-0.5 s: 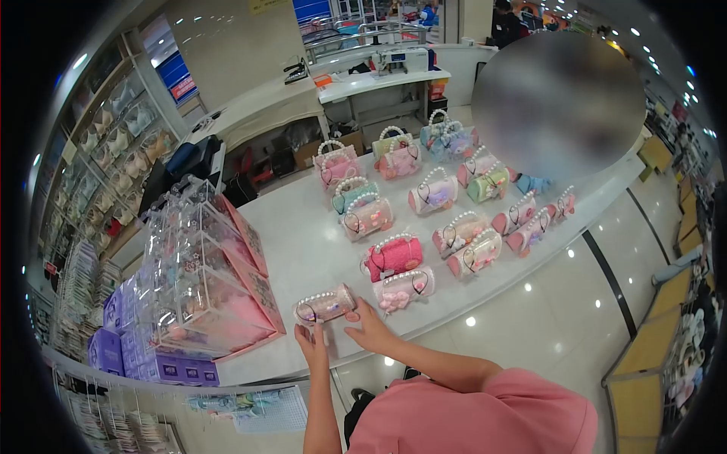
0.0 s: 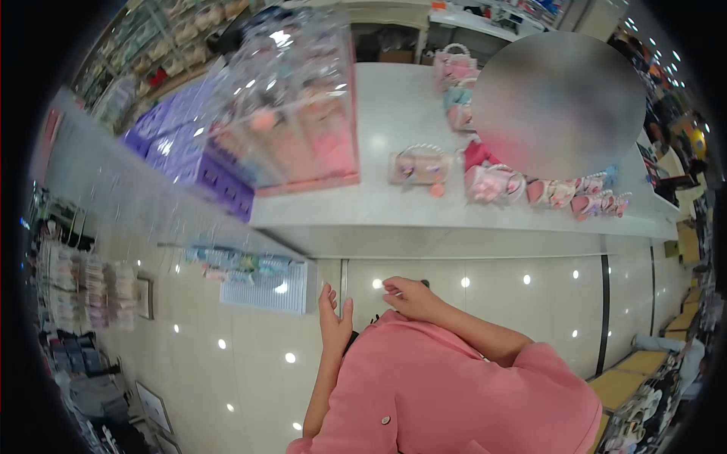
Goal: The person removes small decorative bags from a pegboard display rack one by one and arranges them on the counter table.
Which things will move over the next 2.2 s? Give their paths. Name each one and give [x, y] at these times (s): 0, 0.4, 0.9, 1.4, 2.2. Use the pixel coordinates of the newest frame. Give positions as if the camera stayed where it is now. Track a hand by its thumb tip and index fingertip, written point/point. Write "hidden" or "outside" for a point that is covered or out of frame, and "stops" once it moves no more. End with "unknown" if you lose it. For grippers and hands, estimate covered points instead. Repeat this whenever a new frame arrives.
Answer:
blue mini handbag with pearl handle: [270, 266] [270, 266] [270, 266] [201, 267] [193, 317]
left hand: [348, 302]/[326, 286] [287, 379]/[272, 372] [276, 403]/[270, 402] [256, 412]/[256, 414] [223, 379]/[220, 375]
right hand: [385, 298]/[384, 284] [286, 389]/[281, 374] [244, 317]/[247, 308] [218, 260]/[219, 247] [213, 308]/[220, 305]

